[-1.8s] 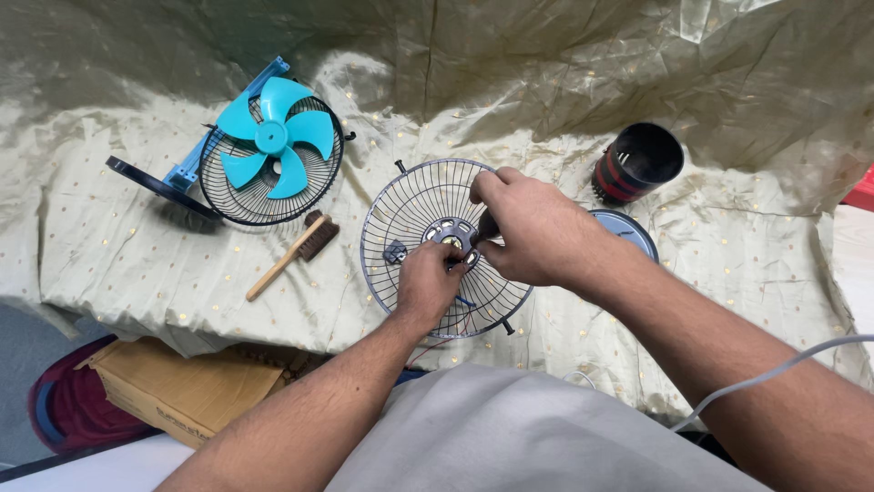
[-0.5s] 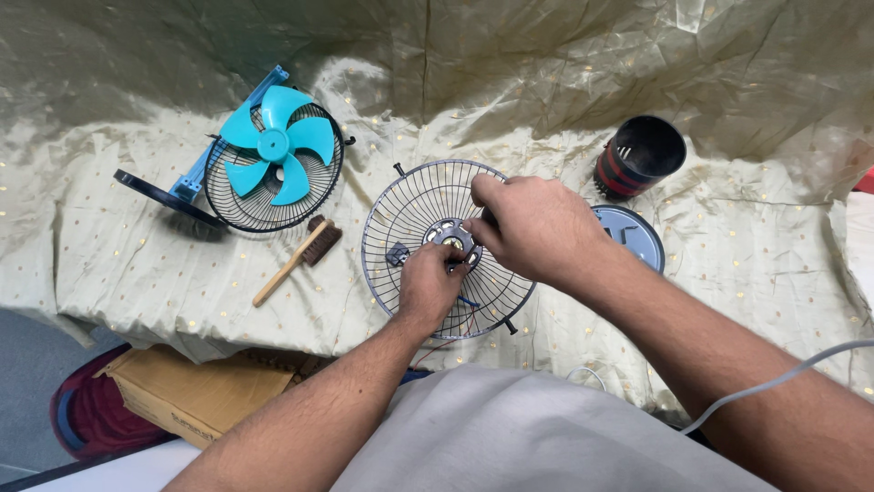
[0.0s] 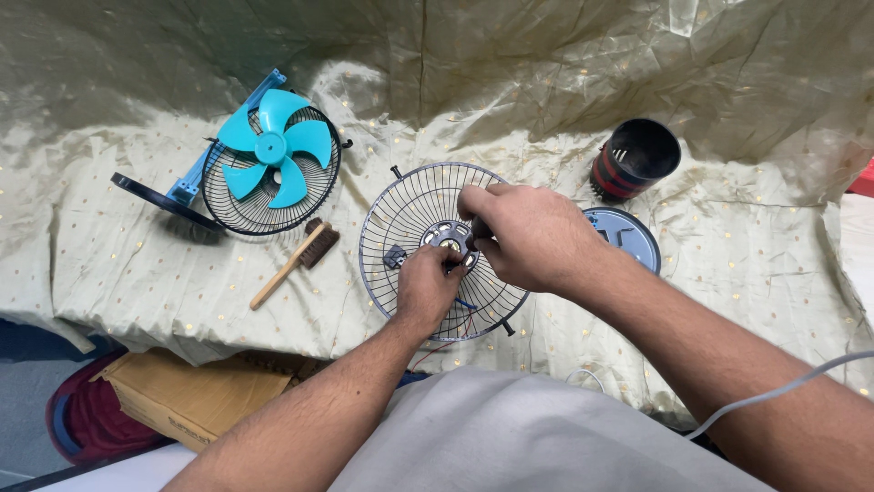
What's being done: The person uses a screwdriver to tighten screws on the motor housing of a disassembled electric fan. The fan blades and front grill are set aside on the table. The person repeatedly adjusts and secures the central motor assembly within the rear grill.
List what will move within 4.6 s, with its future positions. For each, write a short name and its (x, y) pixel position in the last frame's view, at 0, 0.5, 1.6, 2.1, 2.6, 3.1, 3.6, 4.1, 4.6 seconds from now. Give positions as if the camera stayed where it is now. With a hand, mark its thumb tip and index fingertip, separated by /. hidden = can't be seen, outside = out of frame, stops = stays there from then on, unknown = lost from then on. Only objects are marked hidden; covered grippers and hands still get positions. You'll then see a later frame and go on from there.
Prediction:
black-handled screwdriver: (479, 230) (480, 222) (463, 225) (461, 228) (471, 218) (468, 218) (472, 221) stops
right hand: (477, 245)/(473, 214) (472, 242)/(480, 200) (461, 232)/(431, 193) (456, 241)/(439, 206) (464, 227)/(452, 188) (474, 217)/(462, 170) (484, 225)/(463, 180) (484, 228)/(454, 187) (475, 230)/(458, 200)

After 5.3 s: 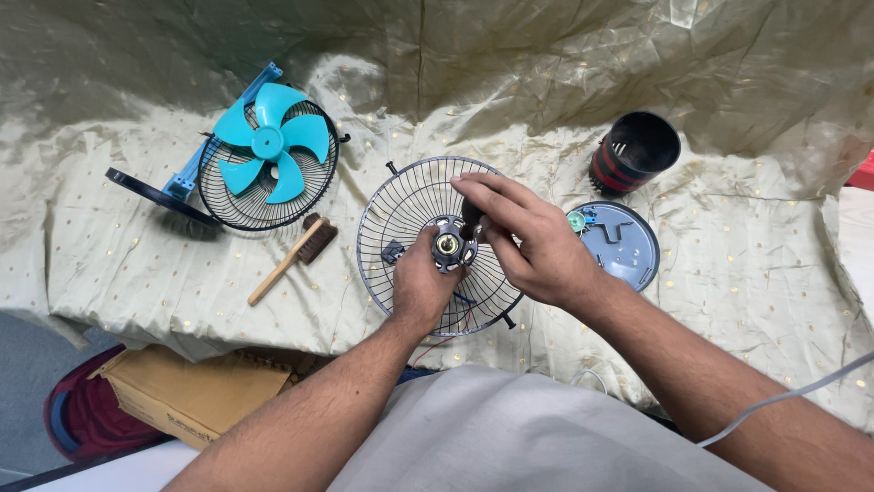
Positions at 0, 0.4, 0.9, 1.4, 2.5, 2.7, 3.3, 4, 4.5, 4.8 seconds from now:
black-handled screwdriver: (470, 219) (474, 219) (474, 221) (472, 219) (484, 213) (487, 211) (493, 212) (482, 227) (478, 221) (474, 217)
right hand: (487, 224)/(461, 188) (492, 230)/(461, 181) (483, 221)/(456, 195) (474, 227)/(460, 197) (477, 226)/(476, 191) (483, 221)/(472, 175) (485, 217)/(489, 191) (484, 243)/(474, 205) (472, 232)/(467, 194) (467, 227)/(476, 197)

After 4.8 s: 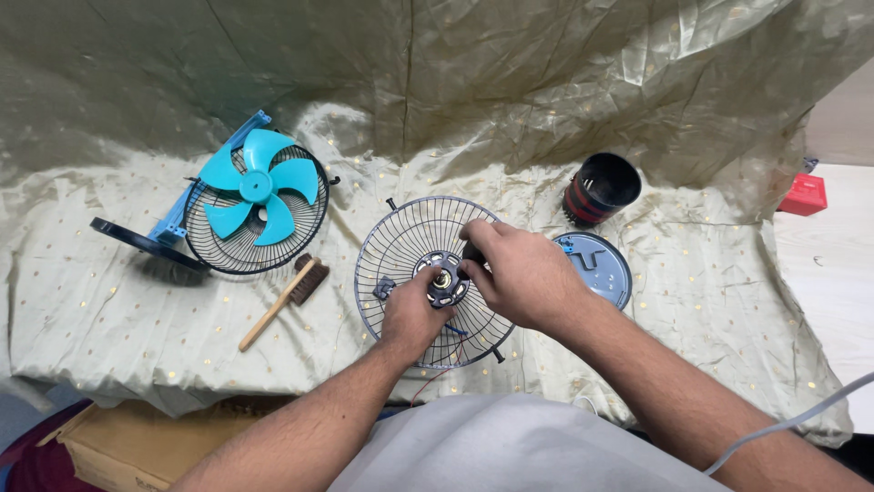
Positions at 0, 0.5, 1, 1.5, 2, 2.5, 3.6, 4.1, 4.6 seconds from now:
right hand: (466, 266)/(471, 236) (476, 255)/(471, 201) (474, 242)/(445, 192) (480, 246)/(455, 198) (472, 242)/(447, 208) (451, 260)/(436, 216) (472, 254)/(467, 223) (476, 254)/(476, 221) (489, 254)/(514, 245)

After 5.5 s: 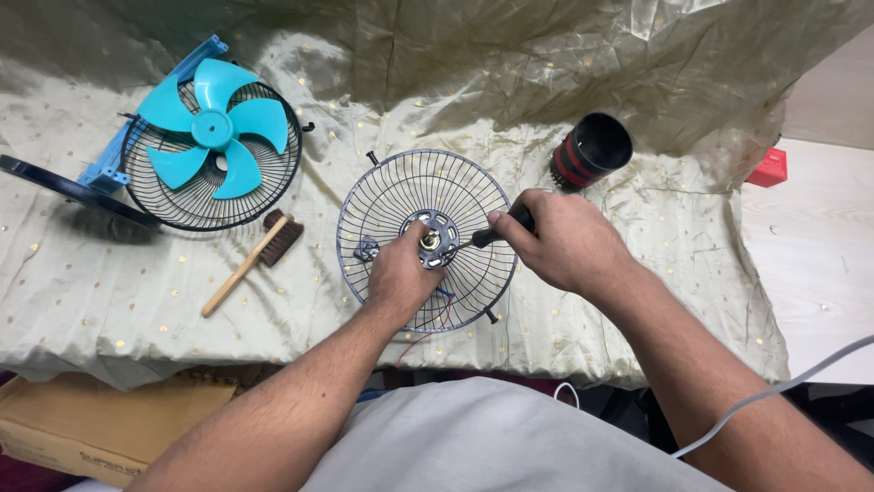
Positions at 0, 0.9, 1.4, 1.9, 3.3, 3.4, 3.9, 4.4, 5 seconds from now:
right hand: (502, 224)/(524, 231) (489, 241)/(512, 215) (482, 246)/(501, 200) (484, 218)/(480, 180) (479, 237)/(492, 206) (479, 236)/(500, 213) (493, 239)/(507, 223) (497, 251)/(505, 225) (485, 236)/(502, 218)

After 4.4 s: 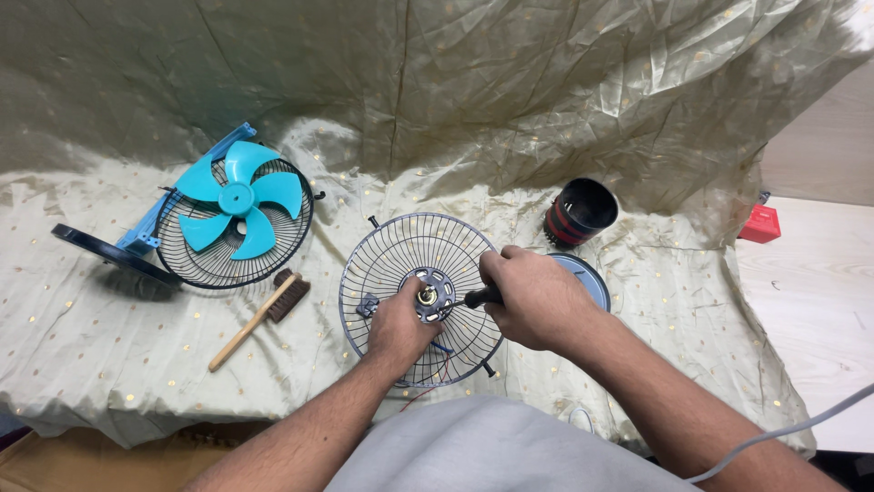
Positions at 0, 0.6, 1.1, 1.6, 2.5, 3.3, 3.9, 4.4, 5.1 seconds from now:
black-handled screwdriver: (482, 295) (475, 291) (470, 290) (472, 288) (472, 289) (473, 293) (468, 298) (460, 303) (471, 294)
left hand: (442, 331)/(424, 290) (441, 331)/(423, 290) (443, 332)/(426, 290) (443, 331)/(432, 291) (426, 317)/(427, 294) stops
right hand: (491, 310)/(497, 285) (479, 296)/(495, 279) (464, 300)/(490, 287) (478, 293)/(481, 280) (473, 299)/(491, 273) (474, 300)/(496, 271) (470, 310)/(484, 276) (478, 311)/(476, 278) (478, 306)/(497, 287)

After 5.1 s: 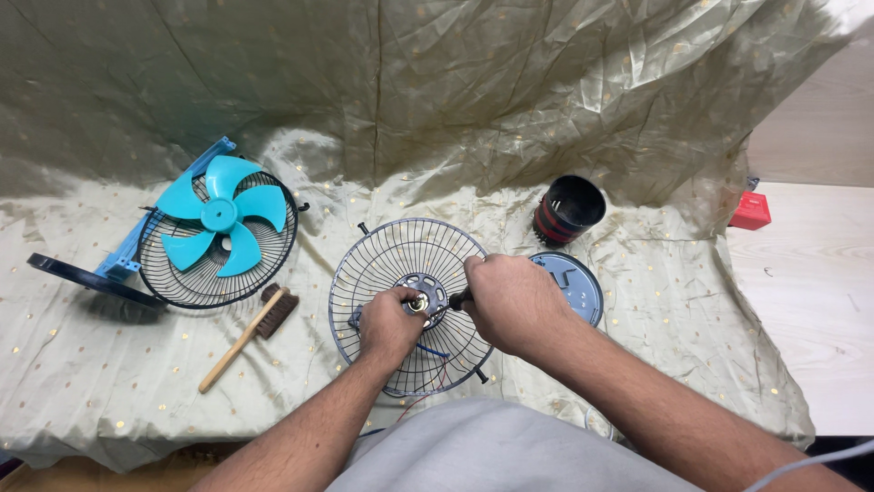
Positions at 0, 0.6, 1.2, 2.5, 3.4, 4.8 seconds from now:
black-handled screwdriver: (462, 298) (453, 303) (456, 312) (471, 318) (468, 311) (462, 299)
right hand: (469, 309)/(487, 290) (449, 300)/(476, 293) (475, 328)/(484, 296) (478, 331)/(498, 321) (478, 322)/(481, 291) (467, 307)/(490, 292)

